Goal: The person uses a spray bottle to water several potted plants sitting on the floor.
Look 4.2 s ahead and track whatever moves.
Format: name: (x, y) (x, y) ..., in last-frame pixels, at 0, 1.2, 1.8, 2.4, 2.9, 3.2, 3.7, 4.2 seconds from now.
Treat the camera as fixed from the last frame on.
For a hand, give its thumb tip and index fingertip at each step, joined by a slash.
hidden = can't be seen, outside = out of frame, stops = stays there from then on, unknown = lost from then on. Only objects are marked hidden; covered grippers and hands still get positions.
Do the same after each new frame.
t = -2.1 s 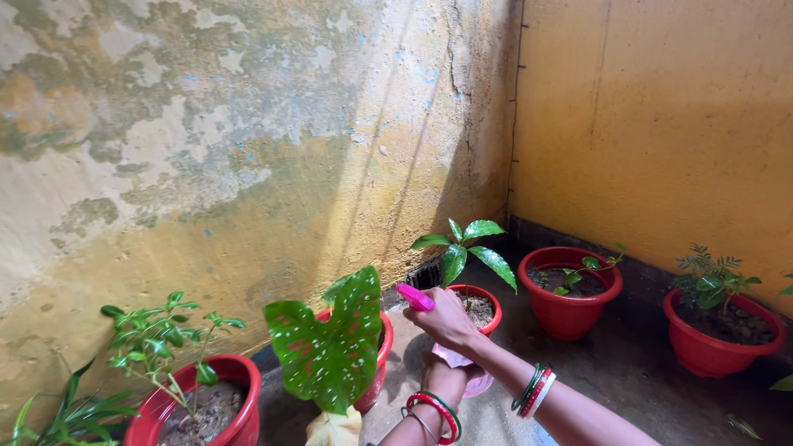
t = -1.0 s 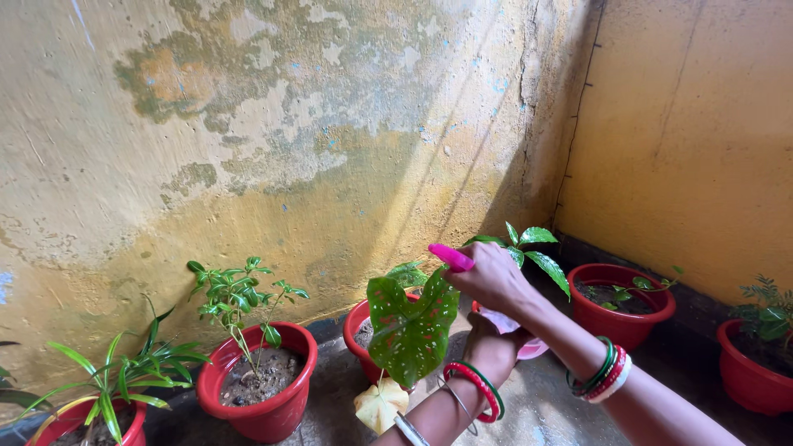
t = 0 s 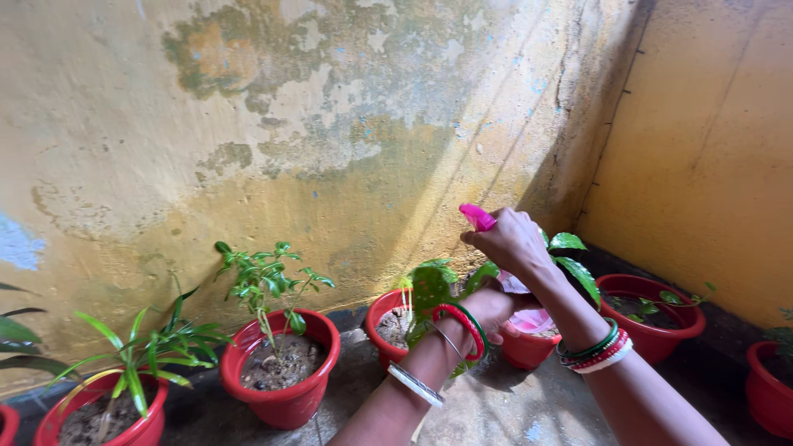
pink spray bottle: (511, 274) (338, 300) (288, 275) (314, 354) (349, 325) (367, 322) (339, 335) (312, 341)
left hand: (547, 298)/(525, 293) (333, 344)/(334, 290) (302, 322)/(309, 272) (322, 385)/(317, 353) (360, 352)/(355, 323) (376, 335)/(368, 316) (349, 356)/(340, 326) (327, 364)/(317, 323)
right hand: (466, 238)/(491, 238) (298, 252)/(311, 252) (226, 246)/(241, 244) (272, 318)/(290, 316) (325, 289)/(333, 301) (343, 286)/(346, 296) (319, 297)/(325, 311) (285, 308)/(296, 314)

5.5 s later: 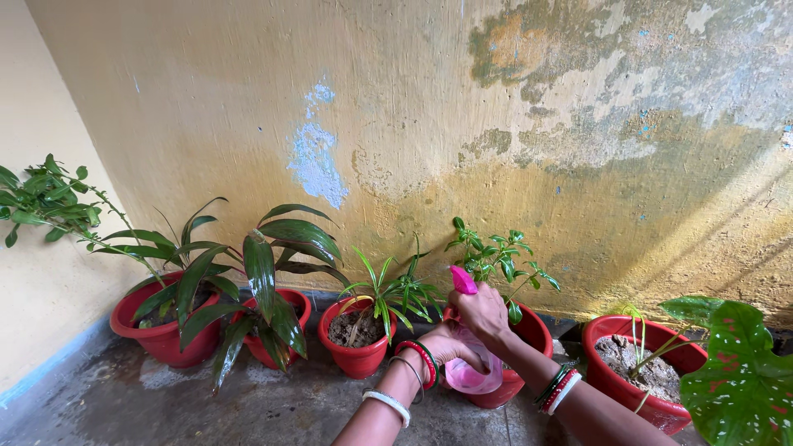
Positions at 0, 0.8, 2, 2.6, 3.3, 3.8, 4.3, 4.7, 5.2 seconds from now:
pink spray bottle: (471, 338) (462, 330) (353, 321) (351, 333) (293, 283) (244, 280) (237, 290) (230, 281) (230, 278)
left hand: (483, 370)/(478, 324) (475, 367)/(466, 315) (365, 348)/(358, 298) (369, 359)/(366, 323) (304, 312)/(310, 264) (261, 303)/(231, 269) (249, 311)/(227, 278) (248, 310)/(216, 270) (234, 308)/(211, 265)
right hand: (451, 302)/(456, 308) (443, 295)/(445, 299) (314, 284)/(333, 285) (307, 303)/(328, 299) (256, 267)/(272, 247) (212, 264)/(215, 252) (206, 279)/(211, 264) (204, 275)/(208, 253) (207, 264)/(213, 252)

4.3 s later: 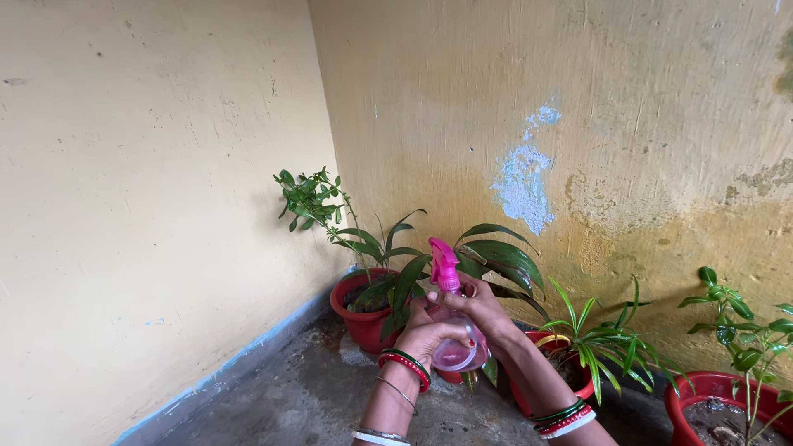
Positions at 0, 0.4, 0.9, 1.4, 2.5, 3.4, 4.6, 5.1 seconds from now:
pink spray bottle: (454, 313) (451, 304) (451, 302) (470, 320) (593, 347) (645, 417) (672, 419) (693, 414)
left hand: (464, 338)/(442, 299) (464, 337)/(437, 290) (454, 332)/(434, 284) (475, 340)/(469, 306) (602, 371)/(591, 331) (663, 438)/(653, 405) (690, 445)/(668, 402) (683, 421)/(684, 374)
right hand: (435, 297)/(435, 283) (435, 294)/(435, 273) (440, 284)/(438, 273) (456, 300)/(456, 292) (579, 314)/(575, 308) (631, 375)/(632, 374) (662, 380)/(652, 381) (696, 370)/(692, 370)

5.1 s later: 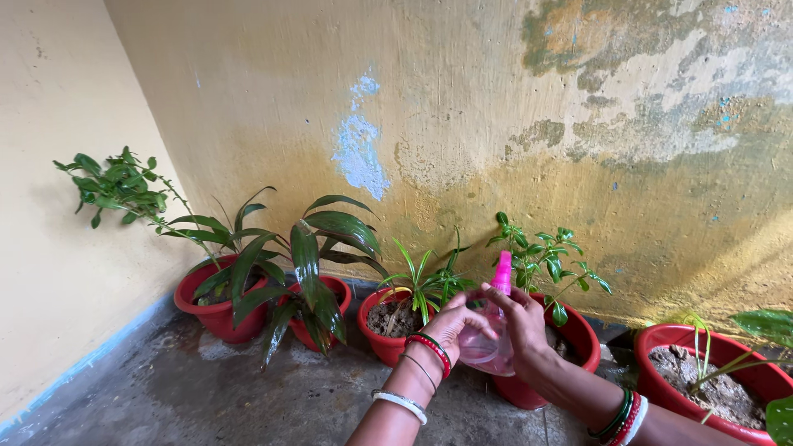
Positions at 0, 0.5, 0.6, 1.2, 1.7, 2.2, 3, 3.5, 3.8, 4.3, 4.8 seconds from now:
pink spray bottle: (493, 322) (513, 309) (520, 308) (592, 296) (659, 301) (700, 318) outside outside outside outside outside
left hand: (485, 330)/(489, 292) (515, 330)/(506, 279) (520, 320)/(512, 277) (610, 317)/(581, 272) (708, 335)/(632, 286) (771, 341)/(665, 304) outside outside outside outside outside
right hand: (489, 287)/(493, 287) (506, 277)/(512, 280) (515, 278)/(519, 280) (590, 264)/(578, 271) (664, 272)/(639, 283) (674, 280)/(660, 293) outside outside outside outside outside

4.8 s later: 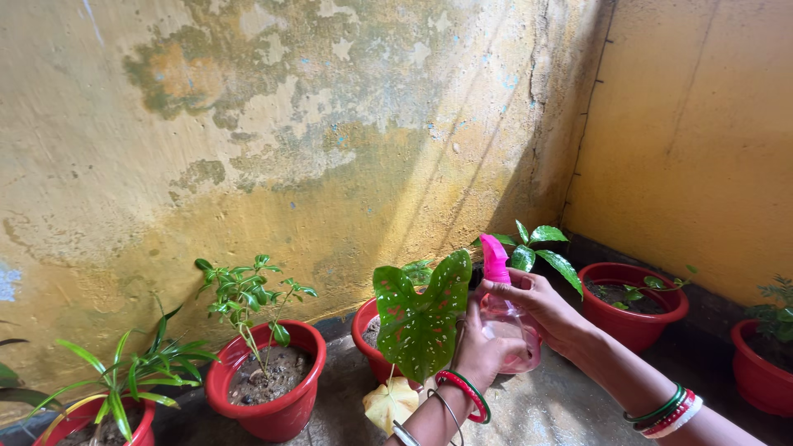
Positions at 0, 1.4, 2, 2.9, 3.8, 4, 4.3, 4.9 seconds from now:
pink spray bottle: (506, 310) (524, 304) (537, 307) (562, 320) (551, 321) (549, 325) (549, 325) (572, 316)
left hand: (528, 346)/(492, 284) (541, 335)/(493, 301) (557, 340)/(500, 310) (578, 354)/(532, 322) (582, 358)/(530, 337) (580, 360)/(530, 342) (582, 361)/(525, 339) (591, 353)/(541, 321)
right hand: (489, 284)/(483, 282) (514, 273)/(520, 275) (525, 278)/(529, 275) (549, 286)/(558, 292) (529, 297)/(538, 293) (527, 300)/(535, 297) (526, 301)/(536, 296) (551, 292)/(563, 289)

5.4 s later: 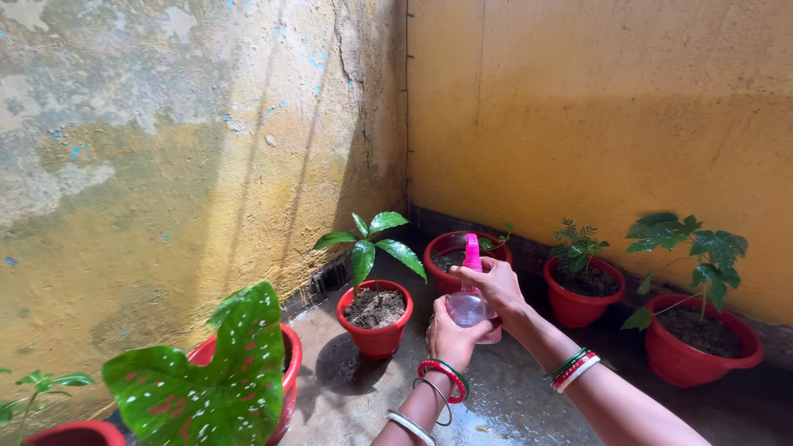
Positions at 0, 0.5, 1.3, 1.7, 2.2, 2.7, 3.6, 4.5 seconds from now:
pink spray bottle: (472, 296) (488, 291) (495, 284) (528, 286) (561, 287) (563, 291) (632, 299) (644, 303)
left hand: (494, 322)/(449, 295) (506, 319)/(467, 291) (508, 314)/(476, 282) (530, 316)/(503, 276) (576, 311)/(533, 276) (582, 314)/(539, 280) (643, 323)/(600, 279) (659, 327)/(613, 281)
right hand: (456, 270)/(466, 272) (473, 268)/(483, 267) (480, 260)/(492, 255) (514, 259)/(538, 255) (548, 257)/(569, 257) (552, 263)/(566, 268) (626, 264)/(658, 267) (639, 270)/(666, 270)

